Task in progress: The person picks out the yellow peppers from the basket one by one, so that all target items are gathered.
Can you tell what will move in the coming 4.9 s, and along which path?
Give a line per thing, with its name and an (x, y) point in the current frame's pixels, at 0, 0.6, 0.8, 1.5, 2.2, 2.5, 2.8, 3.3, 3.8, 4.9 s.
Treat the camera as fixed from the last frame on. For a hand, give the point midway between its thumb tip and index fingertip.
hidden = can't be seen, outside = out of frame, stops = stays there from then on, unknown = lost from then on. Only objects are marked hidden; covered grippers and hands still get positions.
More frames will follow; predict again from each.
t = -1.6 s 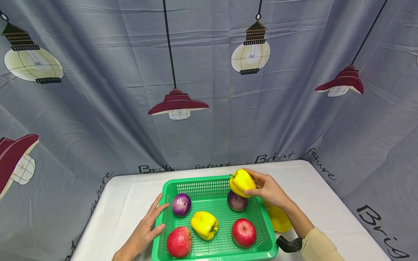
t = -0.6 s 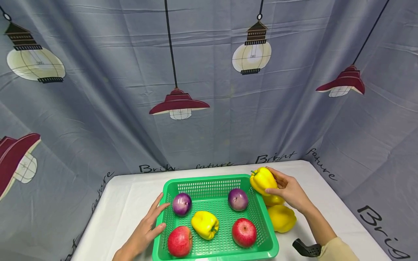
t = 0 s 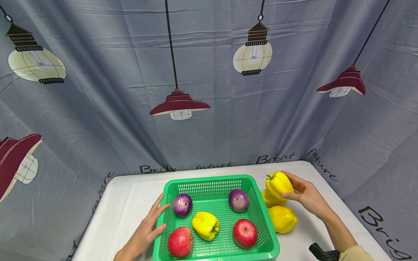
yellow bell pepper: (280, 186) (297, 188) (299, 189) (298, 194) (294, 195) stops
right hand: (287, 183) (305, 184) (306, 185) (306, 191) (300, 193) (299, 194) (300, 195) (300, 194) (306, 195) (299, 182)

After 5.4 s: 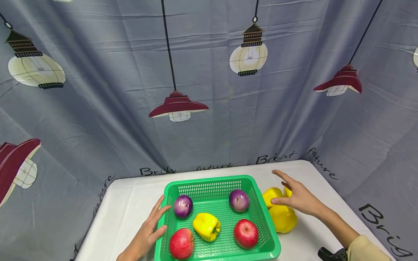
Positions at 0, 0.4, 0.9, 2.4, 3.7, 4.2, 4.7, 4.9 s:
yellow bell pepper: (206, 227) (206, 227) (206, 227) (206, 227) (205, 221) (206, 209) (209, 203) (213, 197)
right hand: (277, 185) (262, 188) (244, 190) (209, 218) (206, 222) (206, 210) (209, 202) (213, 197)

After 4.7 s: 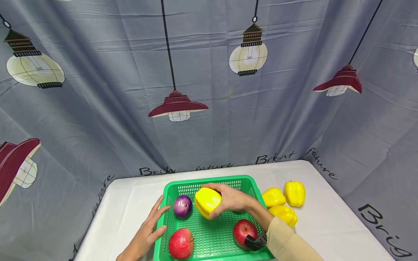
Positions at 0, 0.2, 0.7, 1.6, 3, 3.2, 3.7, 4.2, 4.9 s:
yellow bell pepper: (208, 203) (213, 197) (226, 198) (256, 194) (297, 202) (301, 204) (311, 209) (316, 218) (313, 224)
right hand: (208, 202) (213, 197) (226, 196) (257, 191) (298, 197) (303, 198) (314, 204) (318, 212) (315, 219)

